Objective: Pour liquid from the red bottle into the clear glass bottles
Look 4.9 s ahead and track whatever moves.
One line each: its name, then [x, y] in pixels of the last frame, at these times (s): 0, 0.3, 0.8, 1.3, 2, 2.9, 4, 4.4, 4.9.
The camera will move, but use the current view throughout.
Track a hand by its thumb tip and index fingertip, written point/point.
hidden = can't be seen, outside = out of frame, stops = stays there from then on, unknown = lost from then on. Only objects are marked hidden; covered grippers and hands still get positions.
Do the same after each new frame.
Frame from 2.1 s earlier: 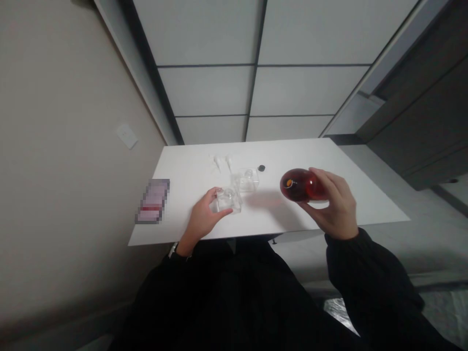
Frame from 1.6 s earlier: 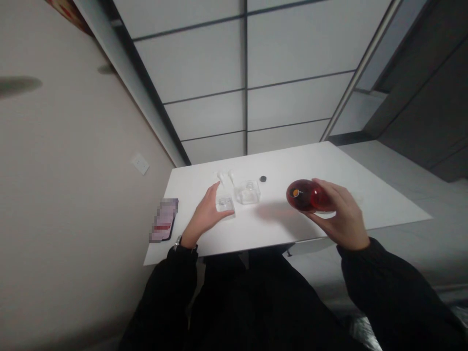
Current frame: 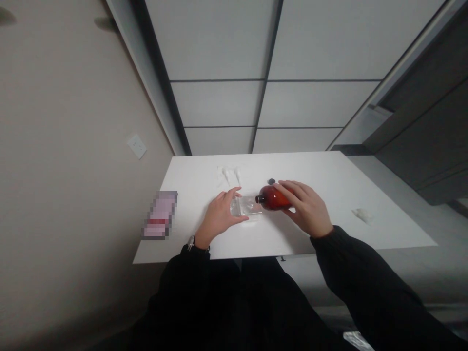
red bottle: [276, 198] [276, 195] [276, 195] [276, 193] [278, 191] [279, 190] stops
left hand: [246, 218]/[243, 190] [247, 218]/[243, 189] [247, 218]/[243, 189] [247, 218]/[243, 190] [245, 218]/[242, 190] [245, 218]/[242, 191] [246, 218]/[243, 192] [229, 206]/[225, 180] [208, 195]/[211, 182]
right hand: [285, 202]/[273, 182] [285, 198]/[270, 181] [285, 196]/[267, 182] [285, 195]/[269, 181] [286, 193]/[269, 179] stops

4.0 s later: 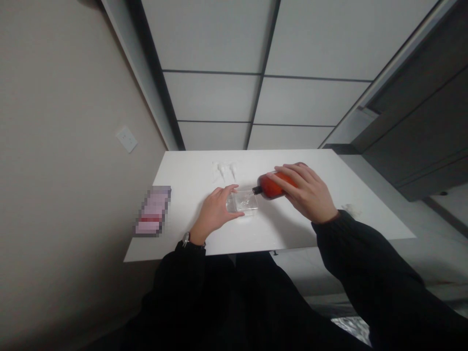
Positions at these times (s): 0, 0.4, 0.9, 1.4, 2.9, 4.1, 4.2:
left hand: [242, 214]/[239, 187] [227, 201]/[221, 174] [204, 190]/[207, 176] [205, 189]/[207, 176] [207, 189]/[212, 178] stops
right hand: [285, 186]/[266, 171] [283, 186]/[265, 172] [284, 186]/[264, 172] [284, 185]/[264, 173] [286, 183]/[262, 173] [281, 183]/[255, 176] [280, 182]/[255, 177]

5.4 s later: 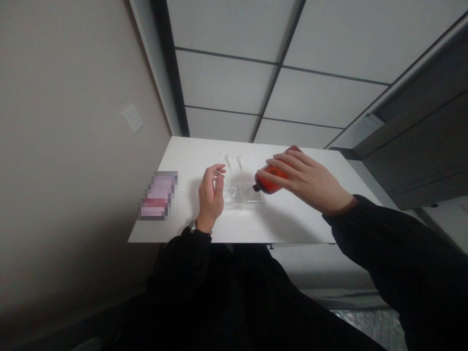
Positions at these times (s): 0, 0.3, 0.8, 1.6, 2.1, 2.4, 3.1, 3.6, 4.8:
red bottle: [276, 174] [274, 173] [275, 173] [278, 179] [287, 186] [279, 188] stops
left hand: [220, 176]/[225, 168] [220, 176]/[225, 167] [219, 176]/[224, 167] [219, 175]/[224, 168] [251, 194]/[241, 174] [249, 205]/[249, 177] [217, 204]/[205, 185] [219, 205]/[210, 189] [221, 208]/[214, 192]
right hand: [283, 175]/[260, 173] [279, 174]/[258, 174] [274, 175]/[255, 177] [285, 179]/[265, 171] [279, 197]/[289, 172] [275, 204]/[289, 172] [369, 271]/[357, 284] [315, 176]/[308, 165] [292, 179]/[289, 171]

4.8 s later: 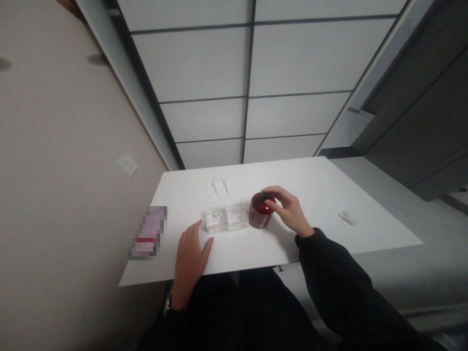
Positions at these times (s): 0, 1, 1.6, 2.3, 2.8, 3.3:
left hand: [209, 237]/[201, 222] [210, 236]/[203, 221] [211, 238]/[204, 223] [156, 224]/[142, 209] [197, 194]/[192, 181] [213, 179]/[210, 176]
right hand: [264, 200]/[262, 192] [261, 211]/[260, 192] [261, 211]/[263, 193] [260, 203]/[255, 188] [258, 193]/[254, 192] [280, 186]/[269, 180]

